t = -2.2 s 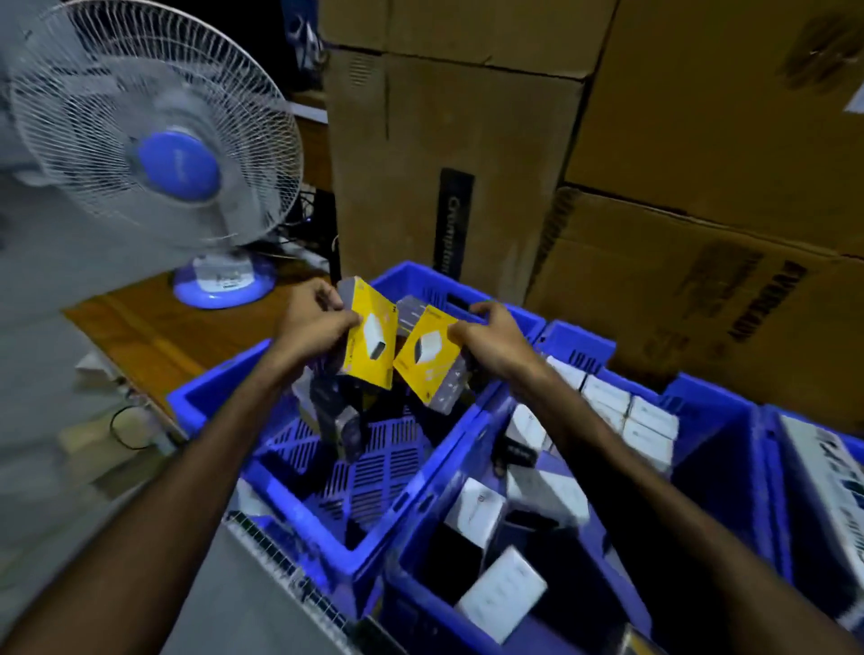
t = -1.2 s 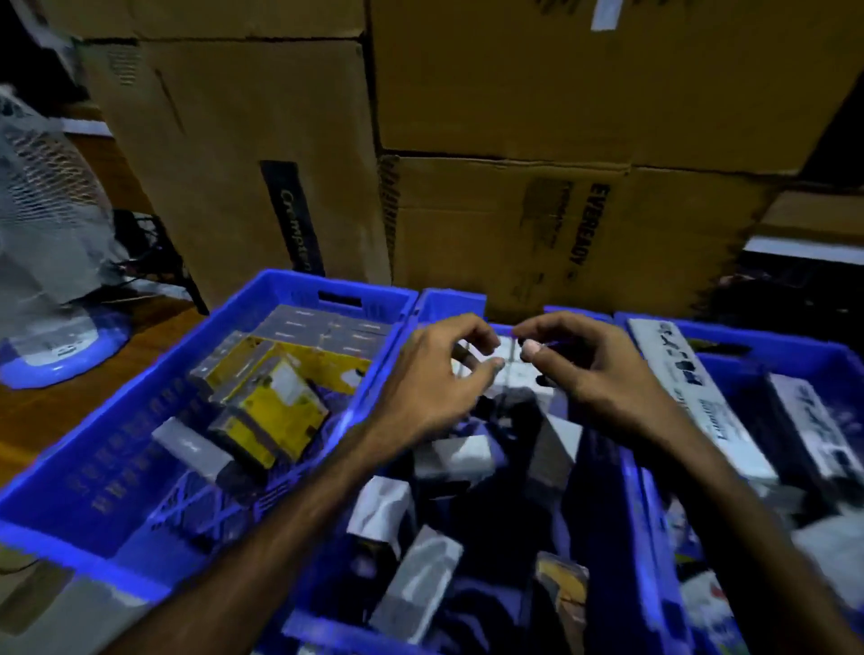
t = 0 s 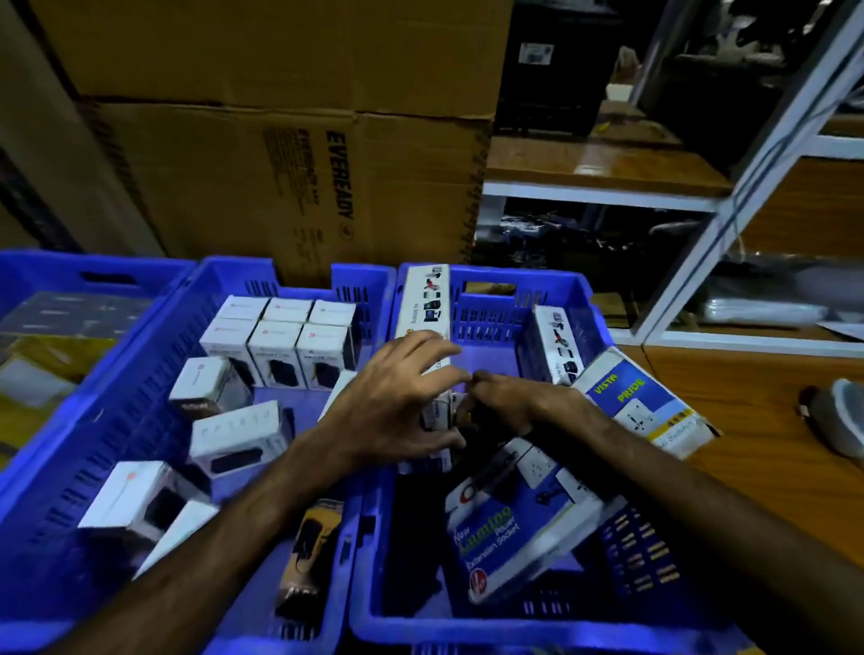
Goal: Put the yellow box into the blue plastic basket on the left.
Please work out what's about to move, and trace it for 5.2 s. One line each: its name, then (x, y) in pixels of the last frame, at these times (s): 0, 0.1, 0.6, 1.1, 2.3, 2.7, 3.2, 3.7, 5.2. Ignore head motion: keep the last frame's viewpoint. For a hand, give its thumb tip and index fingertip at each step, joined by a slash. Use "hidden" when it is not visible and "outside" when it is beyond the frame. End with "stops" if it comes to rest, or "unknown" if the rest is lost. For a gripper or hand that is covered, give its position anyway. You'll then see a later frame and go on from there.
yellow and gray charger box: hidden hidden hidden hidden (470, 288) (362, 334) (147, 415) outside outside
yellow and gray charger box: hidden hidden hidden (504, 384) (499, 227) (424, 297) (190, 373) outside outside
white and blue extension socket boxes: (425, 358) (425, 359) (430, 352) (421, 332) (444, 385) (421, 405) stops
left hand: (463, 439)/(461, 376) (462, 437)/(459, 366) (451, 399)/(439, 331) (414, 335)/(396, 298) (498, 473)/(488, 442) (304, 408)/(284, 404) outside outside outside
right hand: (485, 435)/(464, 440) (485, 440)/(474, 440) (474, 443)/(479, 404) (502, 404)/(519, 372) (483, 271)/(484, 264) (371, 317)/(361, 320) (46, 405)/(65, 418) outside outside

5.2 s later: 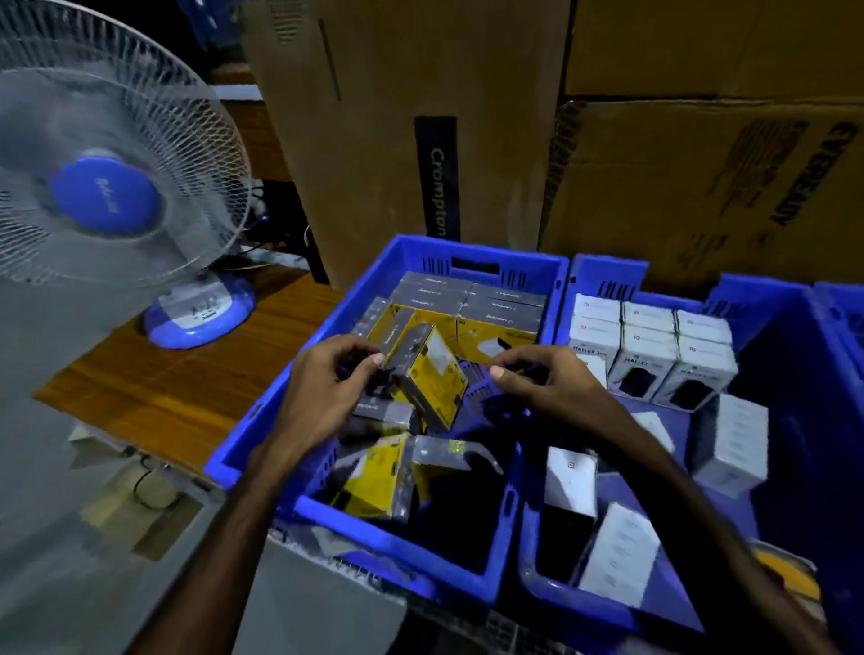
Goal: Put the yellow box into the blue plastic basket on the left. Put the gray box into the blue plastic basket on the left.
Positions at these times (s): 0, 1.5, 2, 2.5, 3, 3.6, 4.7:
yellow and gray charger box: (409, 348) (409, 348) (409, 348) (409, 348) (423, 371) (417, 378) (417, 378)
yellow and gray charger box: (435, 375) (432, 369) (432, 376) (423, 386) (450, 400) (445, 415) (436, 292)
left hand: (378, 355)/(381, 356) (330, 245)/(360, 271) (322, 246)/(355, 269) (322, 245)/(355, 268) (331, 246)/(361, 271) (360, 258)/(375, 285) (393, 284)/(396, 278)
right hand: (492, 370)/(489, 377) (413, 314)/(412, 322) (404, 324)/(406, 325) (385, 331)/(392, 340) (430, 353)/(449, 328) (415, 413)/(416, 381) (472, 287)/(475, 301)

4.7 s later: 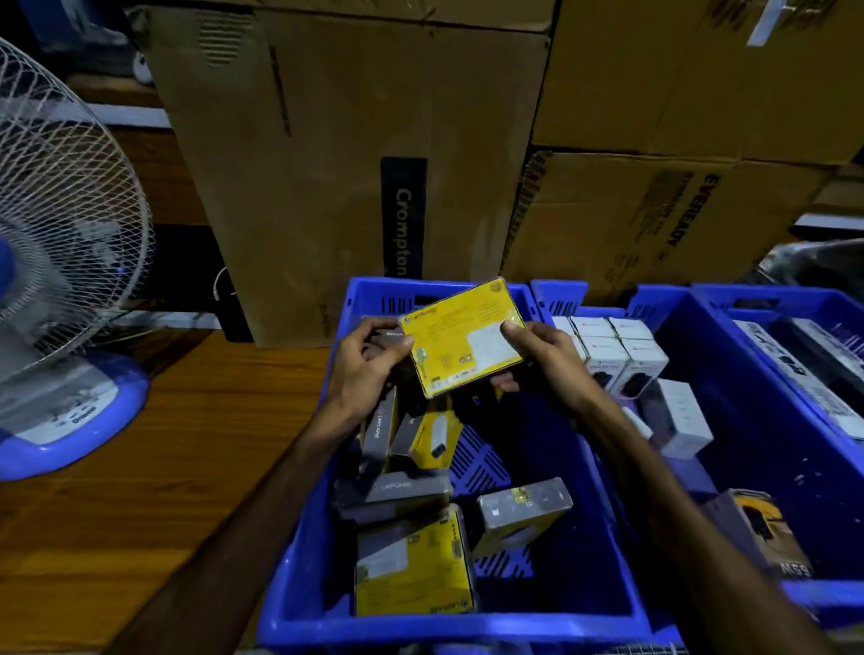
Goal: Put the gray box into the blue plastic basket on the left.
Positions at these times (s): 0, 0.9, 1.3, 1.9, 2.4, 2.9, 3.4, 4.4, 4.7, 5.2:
yellow and gray charger box: (428, 438) (428, 438) (428, 438) (428, 438) (428, 438) (428, 438) (443, 426) (445, 358) (417, 336) (413, 345)
yellow and gray charger box: (460, 338) (424, 325) (494, 327) (510, 363) (501, 373) stops
left hand: (412, 337)/(402, 328) (407, 344)/(400, 321) (462, 347)/(456, 320) (481, 377)/(473, 344) (477, 387)/(470, 349) (455, 373)/(436, 351) (446, 425)/(428, 381) (430, 353)/(429, 310) (400, 336)/(399, 304) (392, 339)/(408, 316)
right hand: (503, 327)/(499, 340) (521, 364)/(548, 343) (547, 378)/(556, 344) (563, 377)/(561, 346) (562, 365)/(557, 347) (561, 365)/(555, 348) (535, 359)/(539, 349) (503, 373)/(497, 338) (530, 362)/(521, 331) (533, 361)/(522, 331)

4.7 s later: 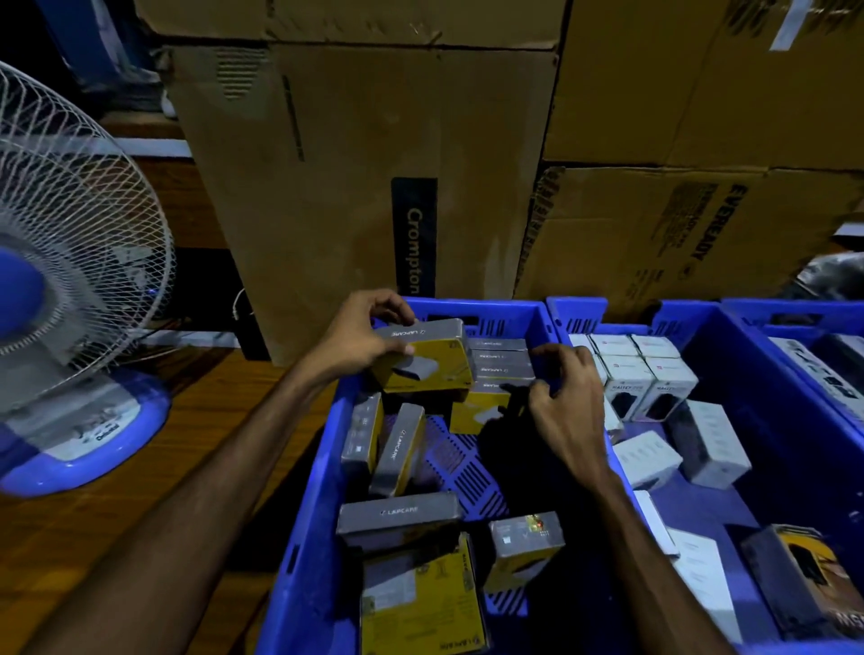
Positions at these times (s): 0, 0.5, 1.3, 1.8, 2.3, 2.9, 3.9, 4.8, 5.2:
yellow and gray charger box: (423, 358) (419, 367) (421, 400) stops
yellow and gray charger box: (398, 450) (398, 450) (398, 450) (398, 450) (412, 456) (488, 421) (506, 420) (495, 422) (495, 422)
yellow and gray charger box: (362, 432) (362, 432) (362, 432) (362, 432) (362, 432) (362, 432) (362, 432) (384, 456) (379, 455)
left hand: (409, 356)/(408, 324) (402, 359)/(419, 335) (408, 387)/(416, 378) (428, 388)/(417, 382) (425, 445)/(405, 430) (482, 425)/(479, 388) (508, 421)/(507, 396) (402, 455)/(387, 386) (391, 492)/(393, 399)
right hand: (544, 383)/(535, 351) (547, 383)/(535, 352) (552, 379)/(539, 357) (549, 378)/(536, 358) (550, 382)/(533, 363) (591, 368)/(585, 352) (600, 370)/(596, 355) (583, 367)/(576, 355) (497, 449)/(507, 455)

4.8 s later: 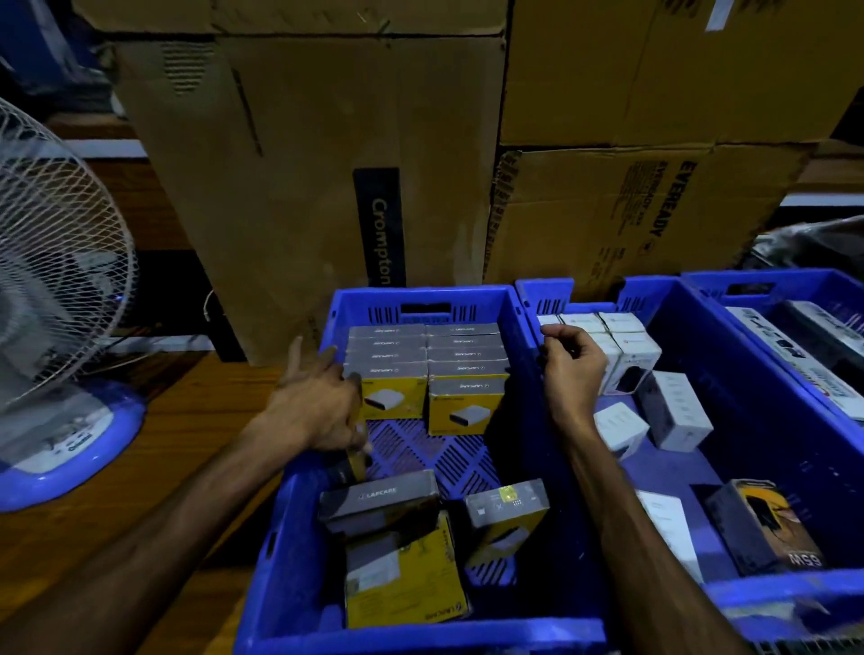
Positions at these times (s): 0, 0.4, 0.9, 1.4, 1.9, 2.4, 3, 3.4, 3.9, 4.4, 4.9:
yellow and gray charger box: (354, 439) (350, 438) (356, 438) (361, 438) (377, 398) (357, 397) (368, 388) (384, 383) (381, 393) (387, 396) (389, 407)
left hand: (378, 441)/(361, 376) (369, 477)/(368, 389) unknown
right hand: (548, 344)/(540, 332) (471, 429)/(481, 434) unknown

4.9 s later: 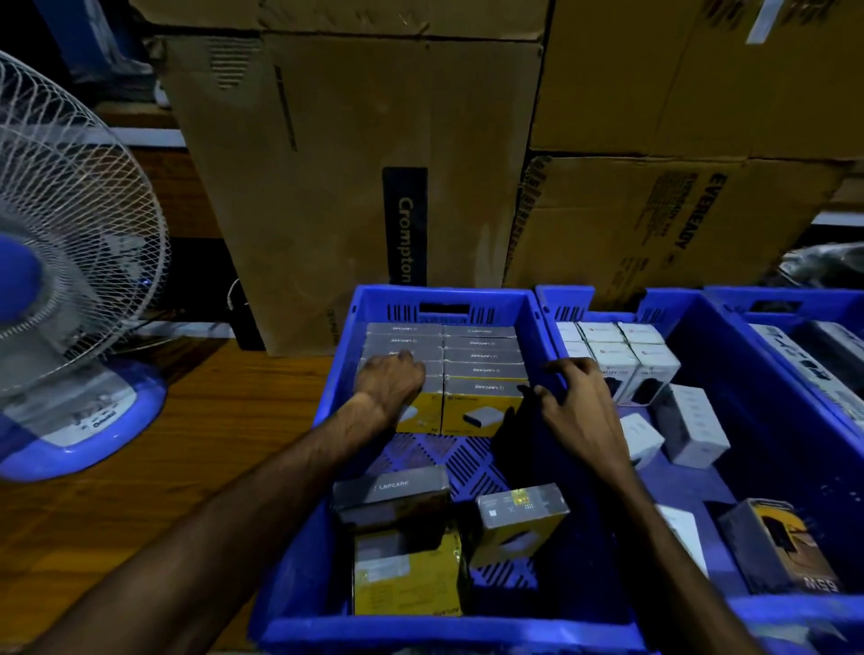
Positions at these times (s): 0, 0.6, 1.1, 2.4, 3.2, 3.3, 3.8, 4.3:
gray and yellow Lapcare box: (391, 496) (399, 494) (417, 467) (528, 366) (501, 413) (504, 412) (493, 420) (492, 420)
left hand: (394, 384)/(405, 369) (397, 515)/(396, 451) (409, 472)/(407, 435) (527, 356)/(520, 339) (507, 423)/(502, 398) (512, 421)/(511, 388) (508, 431)/(503, 396) (520, 416)/(506, 368)
right hand: (540, 388)/(545, 370) (543, 389)/(546, 377) (530, 379)/(538, 373) (557, 352)/(538, 366) (598, 345)/(562, 352) (601, 345)/(565, 351) (589, 353)/(567, 366) (588, 352)/(563, 364)

